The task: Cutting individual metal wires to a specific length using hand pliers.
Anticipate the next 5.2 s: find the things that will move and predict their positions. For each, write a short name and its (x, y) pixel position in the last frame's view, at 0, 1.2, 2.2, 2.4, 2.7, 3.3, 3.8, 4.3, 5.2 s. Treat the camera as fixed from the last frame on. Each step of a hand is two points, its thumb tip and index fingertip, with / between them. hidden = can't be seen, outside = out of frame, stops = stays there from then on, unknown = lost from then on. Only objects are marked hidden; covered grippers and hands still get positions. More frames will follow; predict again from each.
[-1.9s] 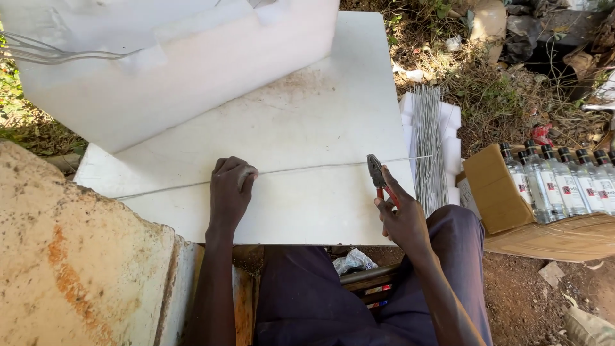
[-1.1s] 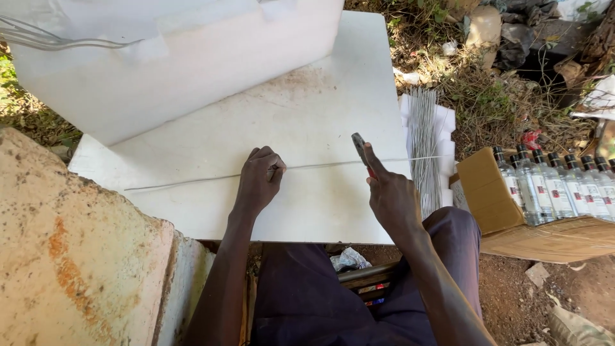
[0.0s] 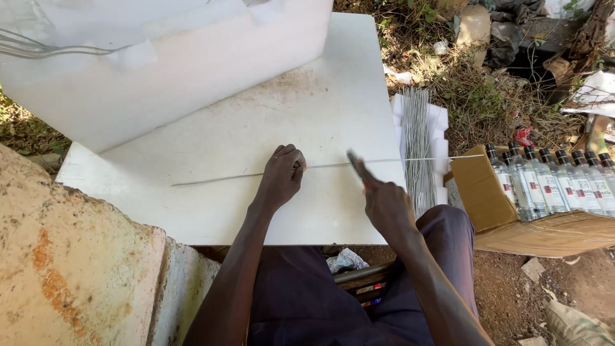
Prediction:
red-handled pliers: (362, 172) (341, 175) (347, 191) (358, 167) (352, 173) (347, 192) (357, 194) stops
long grey metal wire: (325, 166) (298, 168) (285, 164) (285, 165) (280, 164) (283, 159) (319, 148) (438, 200) (444, 174)
left hand: (301, 169)/(302, 172) (259, 173)/(260, 172) (261, 169)/(264, 163) (267, 168)/(270, 167) (267, 166)/(270, 167) (268, 162)/(270, 162) (295, 144)/(297, 148) (419, 116)/(419, 68) (433, 88)/(438, 86)
right hand: (366, 191)/(352, 158) (349, 194)/(337, 163) (352, 209)/(342, 176) (363, 190)/(357, 153) (357, 190)/(347, 158) (351, 206)/(350, 178) (390, 176)/(401, 143) (436, 214)/(421, 204) (466, 213)/(450, 189)

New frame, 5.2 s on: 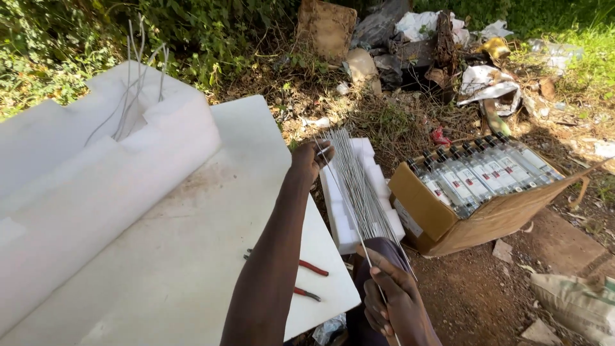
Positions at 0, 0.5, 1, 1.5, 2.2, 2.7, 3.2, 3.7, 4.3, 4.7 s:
long grey metal wire: (354, 223) (347, 194) (341, 190) (341, 192) (339, 218) (342, 216) (350, 205) (398, 202) (383, 193) (386, 210)
left hand: (321, 144)/(325, 142) (318, 126)/(320, 119) (318, 127)/(319, 124) (316, 132)/(318, 127) (314, 156)/(323, 154) (309, 152)/(319, 151) (311, 134)/(320, 142) (321, 163)/(320, 154) (325, 166)/(321, 157) (326, 166)/(323, 157)
right hand: (370, 266)/(352, 244) (377, 262)/(358, 238) (377, 265)/(358, 239) (377, 265)/(357, 242) (361, 264)/(352, 241) (365, 262)/(357, 240) (388, 263)/(371, 248) (429, 249)/(424, 243) (407, 229)/(404, 224) (405, 245)/(402, 246)

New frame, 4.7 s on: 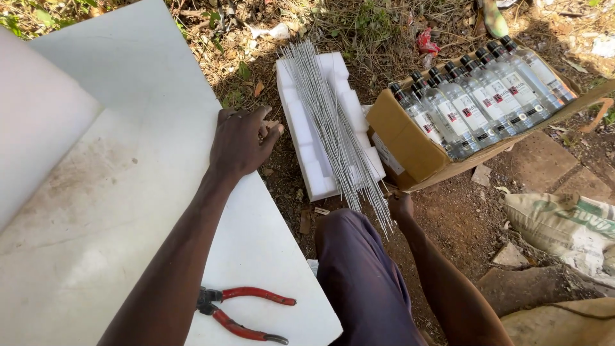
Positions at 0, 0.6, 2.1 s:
left hand: (277, 126)/(271, 111) (280, 130)/(271, 114) (106, 274)/(136, 184)
right hand: (386, 195)/(381, 196) (380, 199)/(378, 195) (284, 193)/(283, 168)

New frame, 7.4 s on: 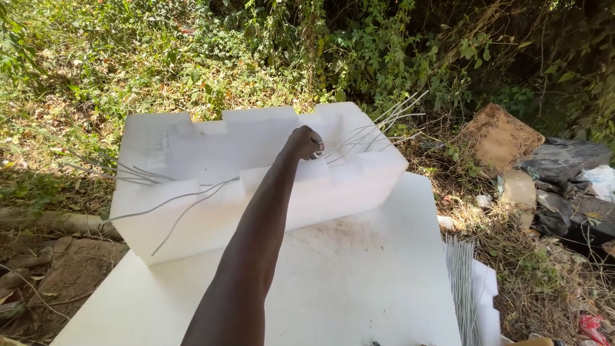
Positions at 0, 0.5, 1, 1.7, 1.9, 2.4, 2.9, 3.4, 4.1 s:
curved grey metal wire: (274, 170) (271, 170) (263, 141) (271, 122) (353, 122) (518, 218) outside (343, 319) (334, 333)
left hand: (322, 148)/(322, 145) (316, 145)/(315, 152) (315, 123)/(322, 125) (333, 129)/(333, 130) (328, 130)/(332, 127) (333, 150)/(341, 134) outside/(490, 344) (350, 339)/outside outside

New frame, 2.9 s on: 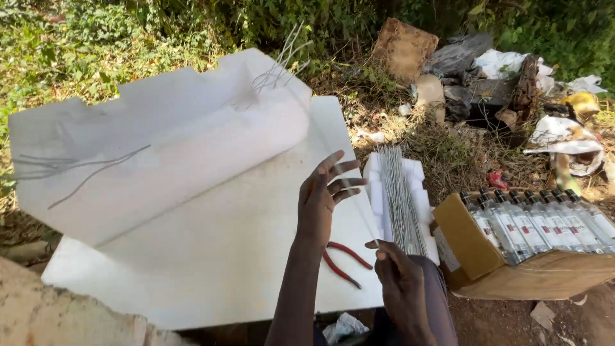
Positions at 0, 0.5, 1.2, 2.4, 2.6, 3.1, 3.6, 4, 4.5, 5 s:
curved grey metal wire: (344, 168) (241, 167) (231, 172) (223, 186) (225, 186) (237, 200) (237, 196) (250, 191) (267, 187) (281, 185)
left hand: (323, 168)/(344, 153) (254, 181)/(278, 186) (250, 183)/(269, 187) (230, 187)/(250, 189) (233, 187)/(252, 188) (223, 191)/(244, 190) (231, 190)/(252, 189) (251, 191)/(272, 192) (271, 191)/(293, 192) (287, 187)/(308, 190)
right hand: (379, 254)/(367, 249) (355, 251)/(377, 270) (358, 244)/(376, 268) (386, 241)/(392, 258) (388, 238)/(394, 253) (399, 241)/(405, 252) (407, 239)/(416, 259) (365, 248)/(373, 229) (344, 232)/(352, 247) (357, 227)/(367, 249)

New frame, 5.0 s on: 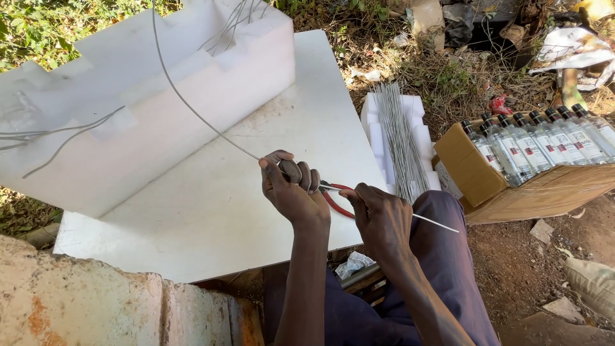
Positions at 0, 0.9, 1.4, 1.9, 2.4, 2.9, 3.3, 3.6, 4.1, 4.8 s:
curved grey metal wire: (256, 158) (275, 189) (284, 181) (305, 184) (307, 178) (312, 196) (353, 184) (359, 185) (378, 191) (396, 190)
left hand: (262, 158)/(285, 158) (217, 165)/(236, 166) (229, 162)/(246, 160) (245, 162)/(261, 162) (253, 162)/(273, 160) (228, 165)/(245, 167) (242, 163)/(255, 165) (247, 163)/(262, 164) (264, 160)/(280, 163) (230, 159)/(250, 158)
right hand: (343, 189)/(358, 209) (355, 195)/(367, 205) (371, 184)/(376, 194) (345, 189)/(359, 196) (356, 182)/(368, 194) (354, 196)/(368, 199) (360, 183)/(375, 191) (369, 185)/(381, 192) (344, 188)/(356, 196) (379, 188)/(396, 195)

